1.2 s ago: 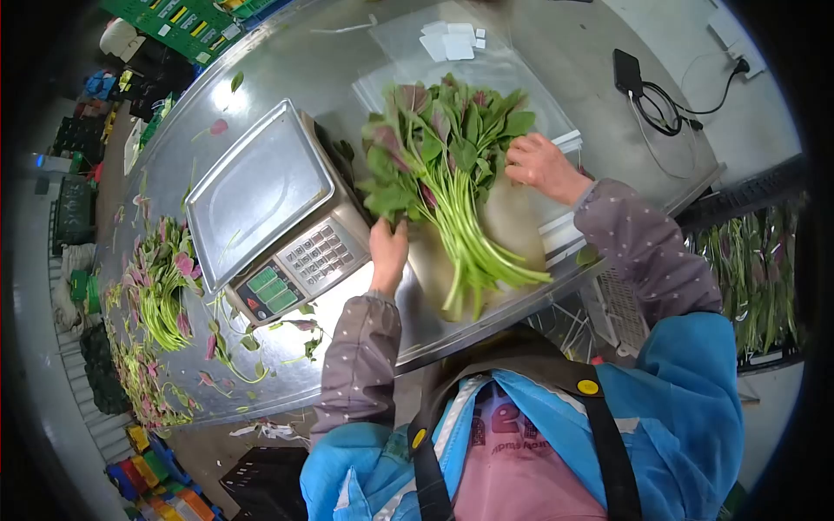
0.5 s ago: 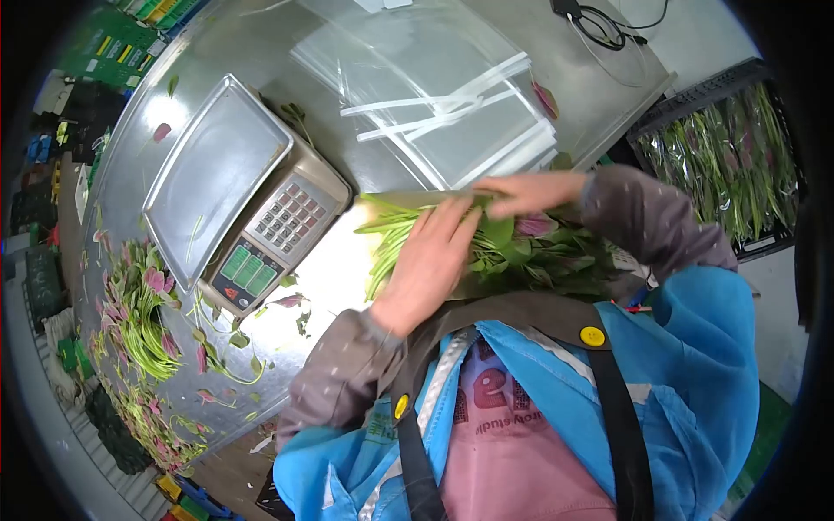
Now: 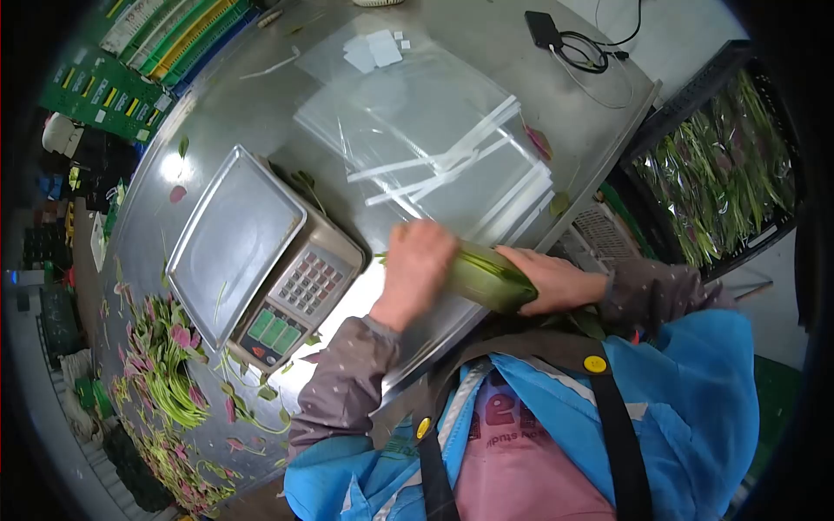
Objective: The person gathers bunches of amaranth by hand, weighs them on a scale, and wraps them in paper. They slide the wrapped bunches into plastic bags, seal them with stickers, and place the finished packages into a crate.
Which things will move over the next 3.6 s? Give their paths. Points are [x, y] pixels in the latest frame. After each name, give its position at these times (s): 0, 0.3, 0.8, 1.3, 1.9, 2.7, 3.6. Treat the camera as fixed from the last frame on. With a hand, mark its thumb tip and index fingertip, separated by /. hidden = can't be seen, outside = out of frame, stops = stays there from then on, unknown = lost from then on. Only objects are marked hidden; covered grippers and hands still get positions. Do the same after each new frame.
bunch of amaranth: [489, 277] [528, 222] [527, 233] [520, 238] [512, 256] [539, 217] [515, 227]
translucent brown wrapping paper: [476, 274] [515, 219] [515, 224] [512, 231] [504, 242] [529, 210] [503, 219]
clear plastic bag with white label: [414, 111] [414, 111] [408, 103] [396, 122] [354, 145] [358, 154] [408, 152]
left hand: [437, 252]/[450, 240] [394, 152]/[400, 144] [406, 167]/[413, 148] [436, 167]/[433, 164] [417, 198]/[422, 191] [401, 206]/[402, 200] [455, 234]/[458, 227]
right hand: [526, 313]/[504, 247] [563, 282]/[563, 217] [563, 287]/[570, 230] [558, 286]/[567, 232] [553, 286]/[560, 245] [557, 282]/[576, 224] [542, 261]/[540, 202]

